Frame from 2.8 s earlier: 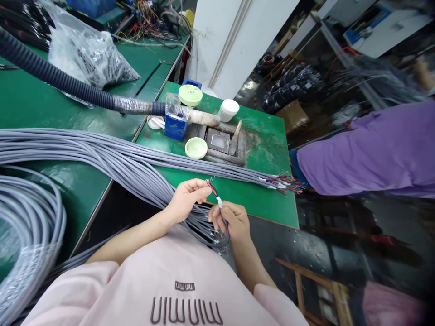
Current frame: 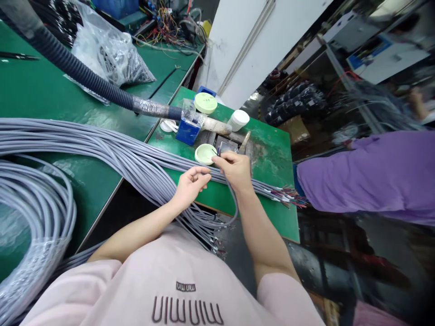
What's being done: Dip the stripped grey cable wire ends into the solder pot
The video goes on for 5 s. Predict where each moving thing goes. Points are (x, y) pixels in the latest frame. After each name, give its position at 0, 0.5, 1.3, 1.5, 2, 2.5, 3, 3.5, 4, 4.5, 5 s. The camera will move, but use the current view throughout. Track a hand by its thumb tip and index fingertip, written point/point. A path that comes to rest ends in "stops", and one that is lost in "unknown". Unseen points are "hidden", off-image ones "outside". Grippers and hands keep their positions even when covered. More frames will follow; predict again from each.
grey cable with stripped wire ends: (236, 206) (237, 194) (243, 186) (243, 185) (246, 186) hidden hidden hidden hidden hidden hidden
grey cable with stripped wire ends: hidden hidden hidden hidden hidden hidden (260, 213) (277, 210) (254, 212) (231, 218) (228, 219)
left hand: (212, 175)/(210, 173) (203, 183)/(207, 182) (203, 181)/(205, 181) (203, 181)/(205, 181) (203, 181)/(205, 181) (210, 183)/(212, 177) (218, 200)/(211, 198) (228, 196)/(220, 196) (239, 207)/(239, 197) (234, 198)/(227, 197) (225, 192)/(218, 194)
right hand: (213, 155)/(217, 166) (205, 152)/(209, 156) (231, 147)/(232, 152) (231, 148)/(232, 151) (240, 146)/(240, 153) unknown

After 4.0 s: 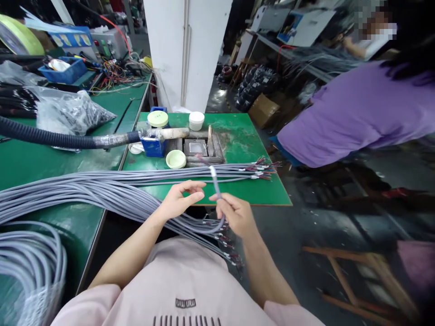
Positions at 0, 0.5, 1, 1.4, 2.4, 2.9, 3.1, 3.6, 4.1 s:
grey cable with stripped wire ends: (219, 195) (201, 207) (197, 209) (192, 206) (200, 216) (203, 213) (204, 210) (208, 192) (208, 188)
left hand: (204, 195)/(206, 187) (192, 188)/(191, 190) (184, 187)/(183, 191) (180, 184)/(180, 184) (187, 187)/(188, 190) (193, 193)/(194, 195) (193, 190)/(192, 194) (173, 181)/(174, 182) (177, 183)/(180, 185)
right hand: (222, 198)/(213, 200) (203, 214)/(196, 217) (194, 206)/(189, 213) (189, 204)/(186, 210) (191, 198)/(188, 207) (195, 191)/(197, 200) (195, 189)/(193, 188) (184, 158)/(186, 164) (177, 157)/(177, 160)

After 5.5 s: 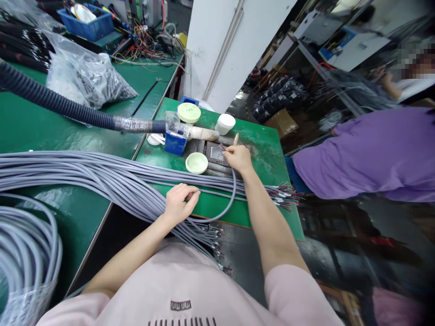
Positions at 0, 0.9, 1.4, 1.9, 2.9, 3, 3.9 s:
grey cable with stripped wire ends: (233, 194) (229, 201) (232, 191) (231, 190) (228, 230) (228, 231) (219, 238)
left hand: (198, 191)/(199, 193) (198, 192)/(198, 194) (198, 191)/(199, 194) (198, 191)/(199, 194) (201, 178)/(199, 177) (200, 179)/(198, 178) (225, 210)/(223, 215)
right hand: (224, 153)/(223, 156) (202, 158)/(200, 160) (225, 153)/(223, 154) (224, 154)/(222, 155) (205, 183)/(200, 179) (208, 189)/(202, 179) (218, 195)/(218, 199)

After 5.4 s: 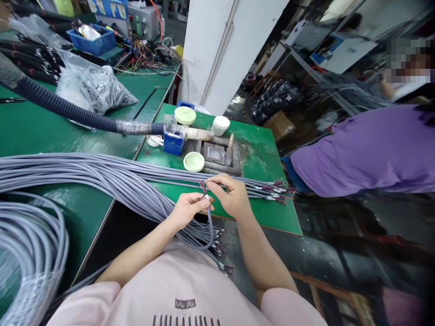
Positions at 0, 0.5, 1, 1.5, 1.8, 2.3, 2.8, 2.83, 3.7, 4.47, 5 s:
grey cable with stripped wire ends: (211, 226) (210, 221) (243, 208) (246, 180) (239, 177) (226, 178) (221, 183) (221, 183) (240, 163) (260, 187) (221, 225)
left hand: (212, 201)/(212, 202) (208, 194)/(209, 196) (191, 184)/(192, 177) (175, 180)/(178, 176) (174, 180)/(176, 176) (174, 179)/(176, 176) (174, 179)/(177, 176) (174, 179)/(177, 176) (173, 179)/(175, 177) (182, 182)/(185, 179) (202, 194)/(207, 199)
right hand: (209, 184)/(206, 187) (225, 175)/(220, 177) (222, 178)/(216, 169) (222, 154)/(214, 153) (213, 153)/(208, 153) (198, 154)/(195, 154) (193, 156)/(191, 156) (193, 156)/(190, 156) (225, 143)/(223, 144) (240, 165)/(232, 161) (216, 217)/(213, 205)

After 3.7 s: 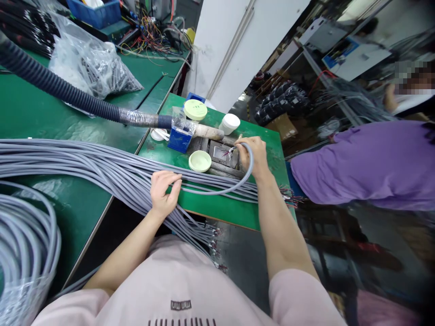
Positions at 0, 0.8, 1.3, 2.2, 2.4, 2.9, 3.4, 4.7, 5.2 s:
grey cable with stripped wire ends: (250, 167) (279, 199) (229, 236) (227, 254) (227, 254) (226, 252) (225, 252) (221, 230) (222, 233)
left hand: (180, 180)/(181, 178) (189, 185)/(192, 181) (213, 201)/(216, 206) (227, 211)/(218, 226) (226, 211)/(219, 225) (225, 209)/(213, 221) (221, 207)/(209, 221) (217, 208)/(216, 219) (206, 192)/(215, 212)
right hand: (236, 144)/(233, 145) (258, 172)/(248, 166) (223, 224)/(221, 212) (219, 227)/(213, 237) (219, 226)/(215, 238) (218, 227)/(211, 235) (216, 228)/(210, 239) (215, 228)/(210, 235) (218, 230)/(210, 235)

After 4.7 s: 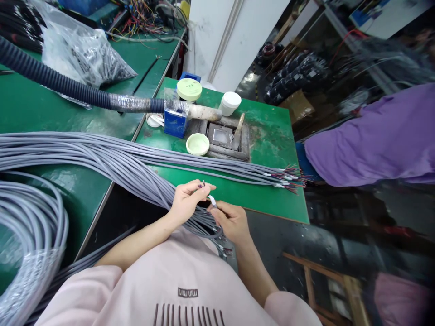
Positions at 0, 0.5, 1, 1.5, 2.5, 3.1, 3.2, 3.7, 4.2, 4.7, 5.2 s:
grey cable with stripped wire ends: (216, 208) (217, 211) (218, 208) (233, 221) hidden hidden hidden hidden hidden hidden hidden
grey cable with stripped wire ends: hidden hidden hidden hidden (285, 212) (233, 211) (232, 211) (230, 208) (227, 204) (220, 201) (235, 219)
left hand: (210, 186)/(211, 197) (198, 171)/(210, 191) (212, 185)/(210, 195) (213, 180)/(211, 194) (224, 199)/(223, 200) (225, 184)/(221, 182) (226, 183)/(220, 183) (225, 180)/(219, 182) (220, 177)/(216, 182) (214, 176)/(216, 173) (224, 190)/(217, 188)
right hand: (211, 207)/(207, 214) (214, 209)/(207, 214) (215, 207)/(208, 213) (231, 217)/(230, 232) (311, 200)/(297, 193) (231, 215)/(220, 214) (229, 215)/(219, 214) (228, 210)/(217, 208) (225, 208)/(215, 206) (217, 205)/(211, 206) (226, 193)/(211, 183)

